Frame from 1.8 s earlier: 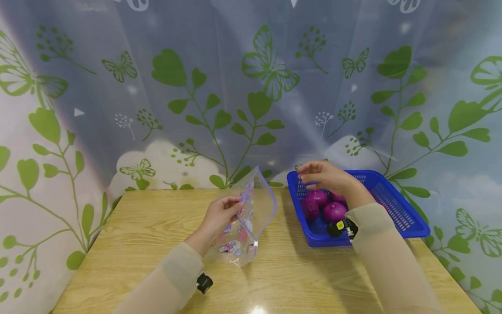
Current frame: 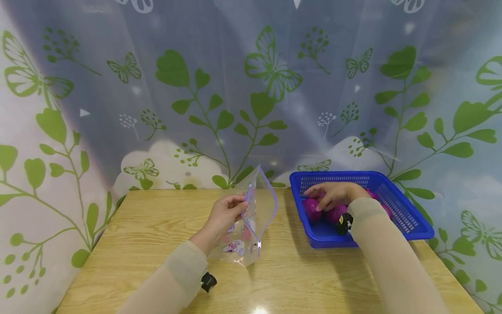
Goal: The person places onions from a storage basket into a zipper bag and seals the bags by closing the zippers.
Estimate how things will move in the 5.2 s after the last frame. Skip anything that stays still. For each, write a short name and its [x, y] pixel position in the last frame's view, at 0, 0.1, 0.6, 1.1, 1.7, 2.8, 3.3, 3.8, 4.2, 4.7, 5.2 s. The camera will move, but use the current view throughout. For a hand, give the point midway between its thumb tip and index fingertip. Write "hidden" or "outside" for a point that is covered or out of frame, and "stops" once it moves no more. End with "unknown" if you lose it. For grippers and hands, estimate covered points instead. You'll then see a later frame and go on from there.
purple onion: [312, 209] [312, 210] [313, 213] [313, 214] [317, 200] [303, 180] [292, 177] [278, 180] [273, 181] [268, 183] [265, 189]
right hand: [308, 202] [308, 203] [308, 211] [308, 212] [313, 198] [298, 179] [287, 177] [274, 178] [269, 179] [263, 181] [263, 180]

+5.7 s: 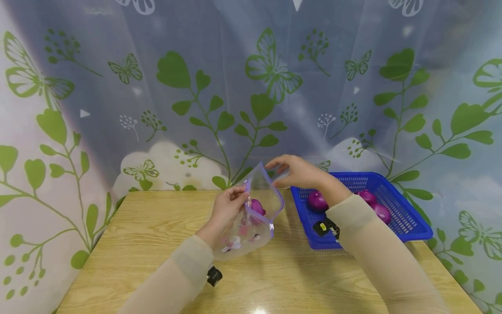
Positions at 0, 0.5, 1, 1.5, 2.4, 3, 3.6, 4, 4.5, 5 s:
purple onion: [255, 211] [237, 224] stops
right hand: [269, 175] [273, 174] [276, 174] [280, 176] [297, 174] [311, 175] [312, 182] [314, 188] [312, 193] [309, 197]

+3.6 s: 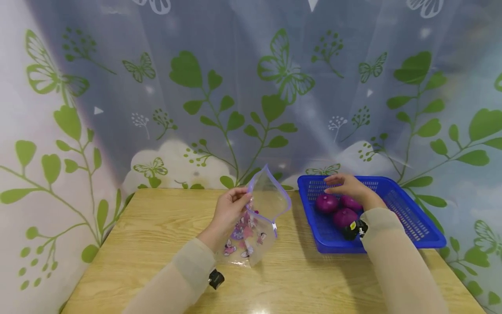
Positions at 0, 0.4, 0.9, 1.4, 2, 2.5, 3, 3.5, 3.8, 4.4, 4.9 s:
purple onion: [327, 203] [327, 203] [326, 204] [322, 205] [319, 204] [319, 204] [319, 204] [320, 199] [325, 193] [327, 184] [323, 179]
right hand: [321, 184] [323, 191] [321, 196] [317, 200] [312, 202] [311, 202] [311, 204] [315, 197] [320, 191] [320, 181] [316, 176]

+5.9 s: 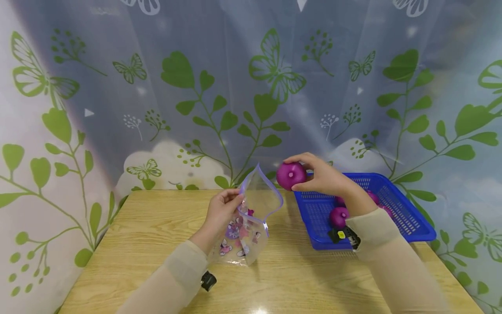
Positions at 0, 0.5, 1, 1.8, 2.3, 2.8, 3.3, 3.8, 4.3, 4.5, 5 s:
purple onion: [242, 221] [242, 220] [242, 220] [242, 220] [241, 213] [241, 209] stops
purple onion: [291, 176] [280, 181] [274, 186] [270, 189] [249, 226] [241, 229] stops
right hand: [287, 175] [277, 179] [270, 184] [267, 188] [268, 187] [272, 186] [280, 185] [293, 183] [309, 184] [313, 184] [320, 187]

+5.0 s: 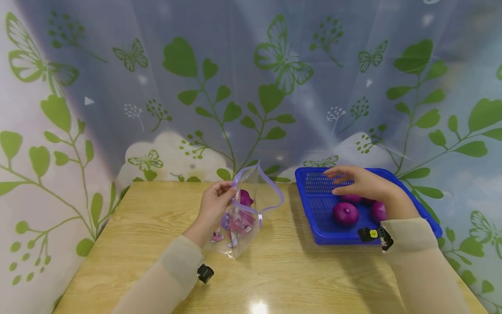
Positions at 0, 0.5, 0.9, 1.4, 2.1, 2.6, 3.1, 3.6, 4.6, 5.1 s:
purple onion: [345, 214] [345, 214] [345, 214] [345, 214] [346, 215] [345, 216] [346, 217] [352, 204] [340, 175] [328, 170]
right hand: [325, 182] [331, 181] [332, 179] [335, 190] [334, 205] [332, 211] [334, 211] [339, 199] [328, 173] [318, 168]

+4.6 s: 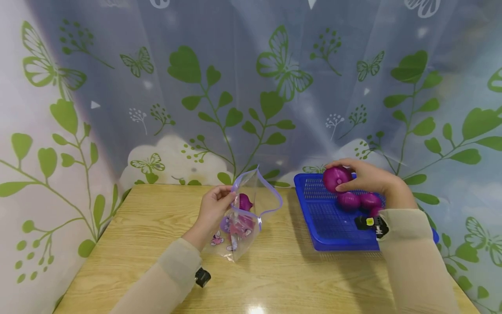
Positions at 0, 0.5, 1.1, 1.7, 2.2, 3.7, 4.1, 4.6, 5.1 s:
purple onion: [241, 225] [241, 225] [241, 225] [242, 225] [242, 225] [239, 226] [235, 227] [233, 227] [230, 225]
purple onion: [337, 179] [325, 173] [304, 171] [286, 179] [278, 184] [262, 212] [252, 218] [250, 217] [248, 213]
left hand: [236, 189] [236, 189] [237, 190] [238, 189] [239, 189] [240, 188] [240, 188] [239, 187] [241, 179]
right hand: [326, 178] [316, 172] [298, 171] [279, 178] [271, 183] [261, 189] [263, 188] [267, 188] [272, 186]

